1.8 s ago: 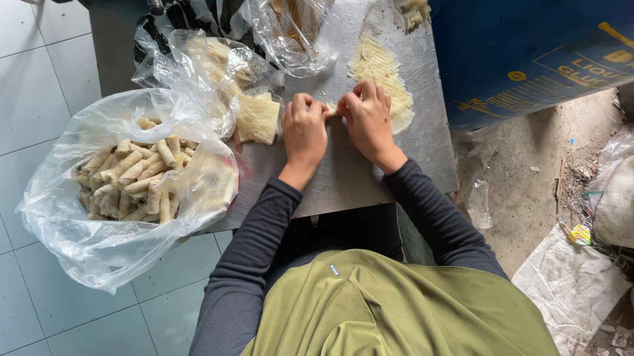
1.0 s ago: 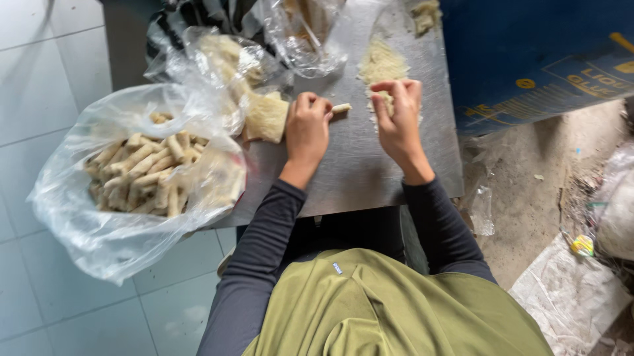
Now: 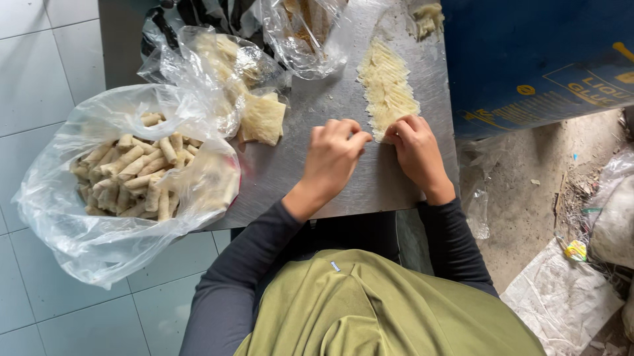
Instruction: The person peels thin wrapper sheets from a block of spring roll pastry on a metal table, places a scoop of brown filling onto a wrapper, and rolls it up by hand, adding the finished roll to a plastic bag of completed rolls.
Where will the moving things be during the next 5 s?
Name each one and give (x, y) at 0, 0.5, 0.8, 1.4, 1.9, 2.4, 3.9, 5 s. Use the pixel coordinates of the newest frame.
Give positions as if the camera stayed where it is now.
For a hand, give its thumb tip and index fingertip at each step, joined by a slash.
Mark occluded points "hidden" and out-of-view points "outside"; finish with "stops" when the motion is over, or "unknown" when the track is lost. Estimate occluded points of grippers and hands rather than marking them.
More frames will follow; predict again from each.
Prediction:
thin pastry wrapper: hidden hidden (401, 131) (424, 96) (345, 96) (336, 121) stops
small clear plastic spoon: (309, 38) (309, 38) (309, 38) (309, 38) (309, 38) (309, 29) (341, 64) (364, 86)
left hand: (362, 149)/(370, 139) (375, 135)/(376, 135) (378, 136)/(380, 134) (386, 134)/(387, 126) (320, 111)/(325, 110) (323, 112)/(322, 113) (322, 125)/(318, 111) (315, 121)/(320, 107)
right hand: (392, 136)/(391, 134) (406, 139)/(401, 129) (426, 136)/(425, 126) (433, 90)/(431, 88) (344, 112)/(347, 104) (317, 37)/(324, 26) (379, 84)/(371, 79) (391, 112)/(389, 106)

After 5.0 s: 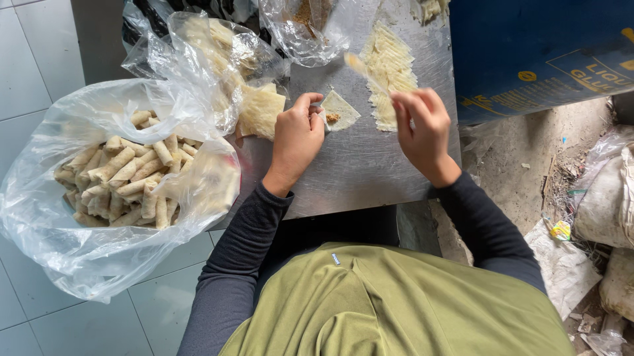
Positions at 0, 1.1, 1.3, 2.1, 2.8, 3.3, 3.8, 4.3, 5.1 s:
thin pastry wrapper: (337, 112) (332, 105) (332, 105) (331, 104) (331, 100) (330, 96) (331, 94) (335, 100) hidden
small clear plastic spoon: (369, 75) (309, 26) stops
left hand: (315, 112)/(320, 97) (329, 127)/(330, 123) (323, 121)/(327, 121) (322, 115)/(323, 113) (327, 106)/(323, 106) (327, 100)/(323, 96) (329, 88)/(314, 81) (343, 101)/(327, 95) (359, 135)/(370, 126)
right hand: (395, 102)/(393, 96) (339, 126)/(343, 114) (337, 127)/(337, 116) (340, 117)/(340, 112) (339, 107)/(342, 101) (335, 100)/(340, 93) (334, 91)/(344, 79) (386, 101)/(390, 95) (411, 112)/(404, 109)

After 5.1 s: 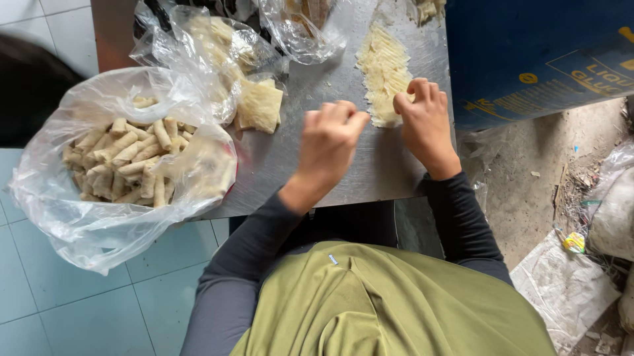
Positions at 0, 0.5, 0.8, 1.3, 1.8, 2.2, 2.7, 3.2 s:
thin pastry wrapper: hidden hidden (387, 109) (427, 69) (335, 103) stops
left hand: (354, 130)/(364, 121) (369, 120)/(371, 120) (378, 111)/(376, 108) (373, 116)/(379, 111) (312, 82)/(308, 75) (308, 60)/(298, 45) (321, 68)/(309, 52) (319, 29)/(320, 26)
right hand: (408, 111)/(401, 107) (414, 121)/(418, 111) (385, 120)/(389, 112) (430, 64)/(426, 65) (333, 82)/(339, 78) (314, 32)/(327, 23) (319, 25)/(334, 11) (329, 4)/outside

